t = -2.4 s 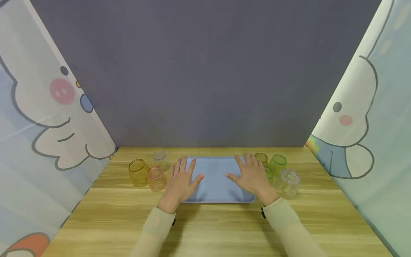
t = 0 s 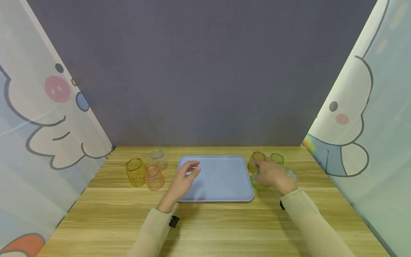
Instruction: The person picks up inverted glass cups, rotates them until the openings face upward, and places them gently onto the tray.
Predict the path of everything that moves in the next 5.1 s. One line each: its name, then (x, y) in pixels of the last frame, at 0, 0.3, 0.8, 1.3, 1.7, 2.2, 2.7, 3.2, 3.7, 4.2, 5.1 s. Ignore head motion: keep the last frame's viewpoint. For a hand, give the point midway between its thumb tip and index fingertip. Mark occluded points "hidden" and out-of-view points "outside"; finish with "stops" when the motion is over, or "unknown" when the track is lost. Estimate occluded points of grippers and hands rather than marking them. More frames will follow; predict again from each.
green glass cup: (261, 180) (260, 179) (260, 174) (259, 167) (258, 164) (252, 160) (245, 159) (242, 159) (239, 162) (234, 166) (229, 172)
left hand: (199, 167) (199, 167) (202, 168) (203, 167) (205, 161) (207, 158) (210, 158) (212, 159) (215, 160) (218, 162) (216, 167)
right hand: (259, 174) (260, 173) (261, 167) (262, 162) (263, 159) (259, 156) (255, 156) (251, 156) (246, 160) (240, 164) (232, 169)

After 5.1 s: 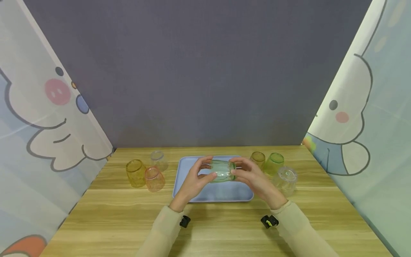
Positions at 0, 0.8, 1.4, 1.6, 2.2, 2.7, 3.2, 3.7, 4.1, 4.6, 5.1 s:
green glass cup: (222, 171) (213, 168) (206, 165) (203, 163) (196, 160) (192, 159) (189, 157) stops
left hand: (215, 167) (204, 165) (199, 162) (197, 161) (193, 158) stops
right hand: (231, 168) (237, 173) (250, 173) (255, 171) (268, 175) (278, 175) (283, 177) stops

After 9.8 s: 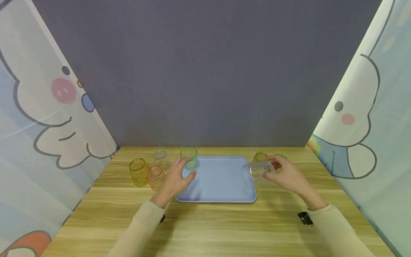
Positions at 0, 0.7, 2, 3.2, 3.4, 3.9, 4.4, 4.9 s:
large clear glass cup: (258, 173) (249, 168) (234, 165) (221, 169) (220, 172) (218, 173) (216, 173) (214, 173)
left hand: (193, 168) (194, 169) (197, 165) (205, 168) stops
right hand: (266, 169) (261, 165) (246, 164) (234, 169) (231, 170) (229, 172) (228, 171) (225, 171)

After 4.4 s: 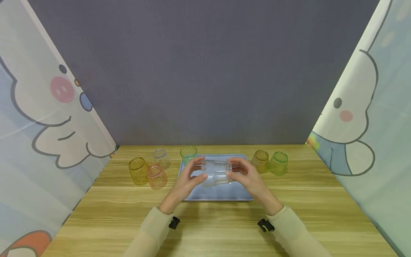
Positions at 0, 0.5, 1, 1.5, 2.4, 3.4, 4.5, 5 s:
large clear glass cup: (216, 172) (214, 172) (211, 170) (204, 167) (197, 167) (190, 169) (187, 172) (187, 172)
left hand: (205, 168) (203, 166) (200, 164) (196, 163) (195, 165) (192, 168) stops
right hand: (228, 170) (225, 170) (227, 167) (233, 167) (238, 172) (248, 168) (254, 161) (257, 159)

